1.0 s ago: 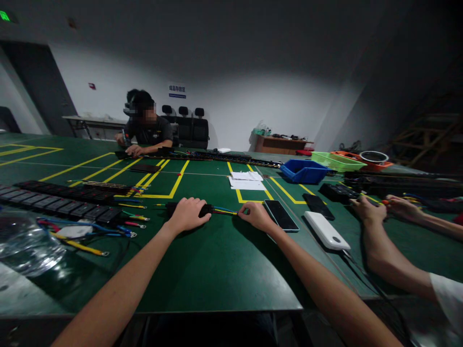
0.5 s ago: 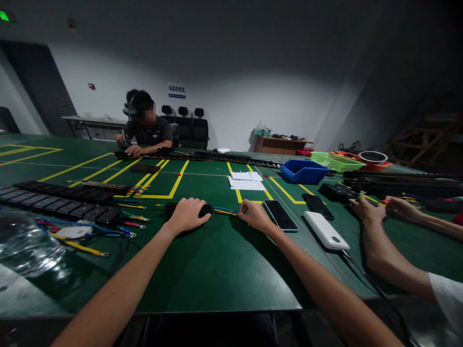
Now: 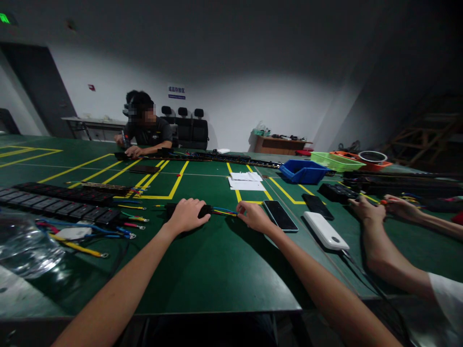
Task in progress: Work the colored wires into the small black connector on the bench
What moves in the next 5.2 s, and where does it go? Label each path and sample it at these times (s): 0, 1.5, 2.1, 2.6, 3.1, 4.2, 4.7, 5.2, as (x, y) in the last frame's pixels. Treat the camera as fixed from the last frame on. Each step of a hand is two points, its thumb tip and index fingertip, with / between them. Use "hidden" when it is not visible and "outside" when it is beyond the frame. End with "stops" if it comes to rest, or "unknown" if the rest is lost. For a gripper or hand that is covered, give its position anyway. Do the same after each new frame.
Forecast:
right hand: (240, 215)/(238, 213) (240, 214)/(235, 211) (241, 213)/(240, 215) (241, 208)/(241, 212) (242, 206)/(240, 209) (243, 207)/(242, 209) (245, 201)/(242, 202) (242, 207)/(242, 210)

